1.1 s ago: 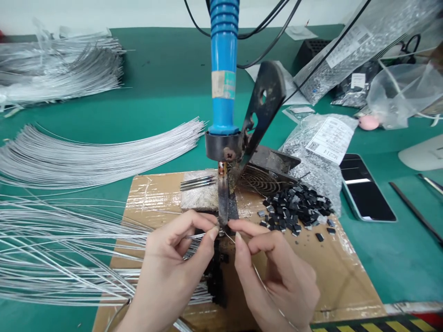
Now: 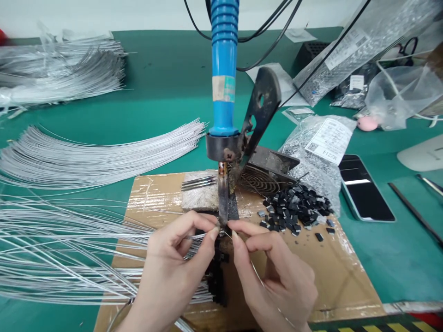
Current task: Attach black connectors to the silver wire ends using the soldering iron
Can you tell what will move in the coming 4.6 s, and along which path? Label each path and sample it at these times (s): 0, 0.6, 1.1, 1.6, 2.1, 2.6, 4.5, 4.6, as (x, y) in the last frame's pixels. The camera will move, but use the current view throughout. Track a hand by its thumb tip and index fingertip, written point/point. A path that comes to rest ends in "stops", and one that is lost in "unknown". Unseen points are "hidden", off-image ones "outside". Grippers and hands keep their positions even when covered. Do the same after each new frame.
left hand: (216, 232)/(220, 239) (215, 231)/(221, 240) (215, 232)/(221, 240) (215, 232)/(221, 241) (213, 235)/(217, 244) (187, 237)/(189, 235) (150, 253)/(145, 271) (154, 254)/(148, 273)
right hand: (238, 240)/(242, 257) (238, 239)/(240, 258) (237, 240)/(239, 258) (236, 237)/(235, 253) (242, 238)/(243, 250) (356, 229)/(307, 219) (290, 242)/(275, 250) (281, 245)/(267, 256)

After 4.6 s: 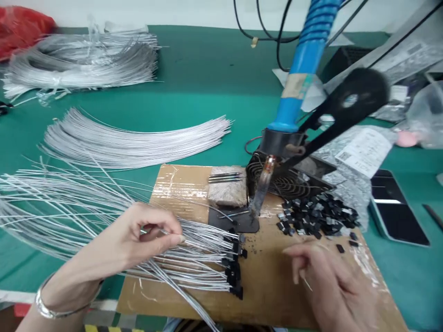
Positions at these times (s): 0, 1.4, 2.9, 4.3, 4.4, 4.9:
thin solder wire: hidden (313, 276) (296, 275) (294, 270) stops
pair of silver wires: (190, 243) (224, 242) stops
left hand: (182, 236)/(175, 253) (244, 240)/(236, 256) (241, 241)/(238, 257) (238, 241)/(238, 254) (238, 241)/(238, 255) (240, 240)/(241, 252)
right hand: (307, 248)/(289, 256) (275, 238)/(264, 251) (256, 245)/(247, 252) (257, 241)/(250, 254) stops

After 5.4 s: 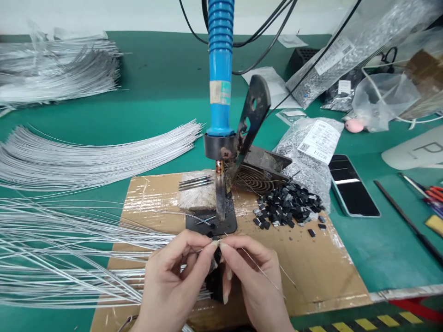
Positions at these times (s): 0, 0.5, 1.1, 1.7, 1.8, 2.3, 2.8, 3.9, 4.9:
thin solder wire: (262, 270) (264, 269) (266, 265) (299, 273) (304, 274) (285, 269) (281, 265) (272, 281) (268, 283)
pair of silver wires: (194, 252) (194, 255) (196, 255) (196, 252) (195, 250) (199, 253) (197, 255) (201, 258) (196, 242)
small black connector: hidden hidden hidden hidden hidden (258, 216) (245, 239) (229, 252) (220, 236)
left hand: (212, 246)/(214, 254) (211, 249)/(216, 260) (212, 248)/(215, 260) (210, 246)/(213, 254) (211, 245)/(214, 248) (213, 251)/(214, 253) (213, 250)/(215, 255) (223, 254)/(223, 263) (213, 237)/(213, 246)
right hand: (223, 246)/(218, 252) (224, 249)/(221, 256) (227, 248)/(223, 260) (275, 232)/(239, 240) (267, 229)/(255, 227) (263, 221)/(257, 221) (243, 238)/(244, 242) (233, 248)/(225, 244) (251, 242)/(251, 264)

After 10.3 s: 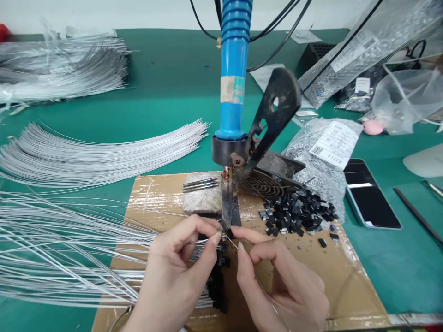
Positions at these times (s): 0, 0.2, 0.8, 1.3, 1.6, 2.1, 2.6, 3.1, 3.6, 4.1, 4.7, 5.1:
thin solder wire: (263, 291) (263, 291) (262, 292) (262, 293) (262, 295) (261, 294) (261, 294) (261, 292) (260, 289) (334, 252) (324, 246) (320, 246)
left hand: (219, 234)/(224, 245) (220, 235)/(224, 244) (218, 236)/(225, 247) (218, 235)/(225, 248) (217, 237)/(223, 249) (216, 237)/(223, 249) (217, 235)/(223, 248) (217, 238)/(224, 250) (217, 236)/(223, 248) (166, 219)/(170, 218) (160, 159)/(157, 164) (148, 157)/(148, 159)
right hand: (246, 250)/(247, 274) (245, 250)/(246, 274) (246, 248)/(245, 272) (247, 249)/(244, 271) (246, 251)/(241, 270) (244, 249)/(239, 267) (243, 249)/(238, 265) (243, 247)/(238, 263) (243, 250)/(240, 268) (353, 243)/(319, 235) (335, 234)/(306, 232) (326, 234)/(303, 234)

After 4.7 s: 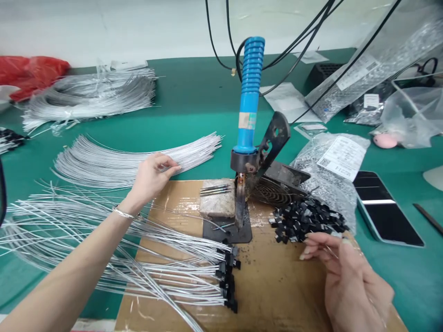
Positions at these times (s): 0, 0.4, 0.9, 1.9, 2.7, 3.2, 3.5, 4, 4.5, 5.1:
thin solder wire: (334, 255) (330, 254) (331, 256) hidden (277, 302) (276, 302) (288, 263) (257, 266) (230, 270) (223, 323)
pair of silver wires: hidden hidden (182, 173) (160, 252) (207, 272) (217, 269) (212, 259) (202, 249) (199, 243) (200, 243)
bundle of silver wires with black connectors: (125, 249) (125, 249) (125, 249) (125, 249) (125, 249) (125, 249) (125, 249) (130, 246) (135, 243) (137, 245)
left hand: (180, 166)/(177, 170) (171, 165)/(171, 165) (179, 172)/(177, 165) (142, 236)/(130, 258) (185, 258)/(180, 272) (236, 263)/(230, 285) (231, 256)/(227, 274) (224, 247)/(223, 253) (218, 241)/(217, 246) (217, 241)/(217, 246)
right hand: (344, 243)/(316, 240) (336, 243)/(313, 243) (331, 242)/(310, 242) (350, 259)/(309, 260) (244, 274)/(248, 300) (252, 264)/(249, 286) (299, 247)/(263, 251) (201, 328)/outside (228, 288)/(224, 283) (227, 324)/outside

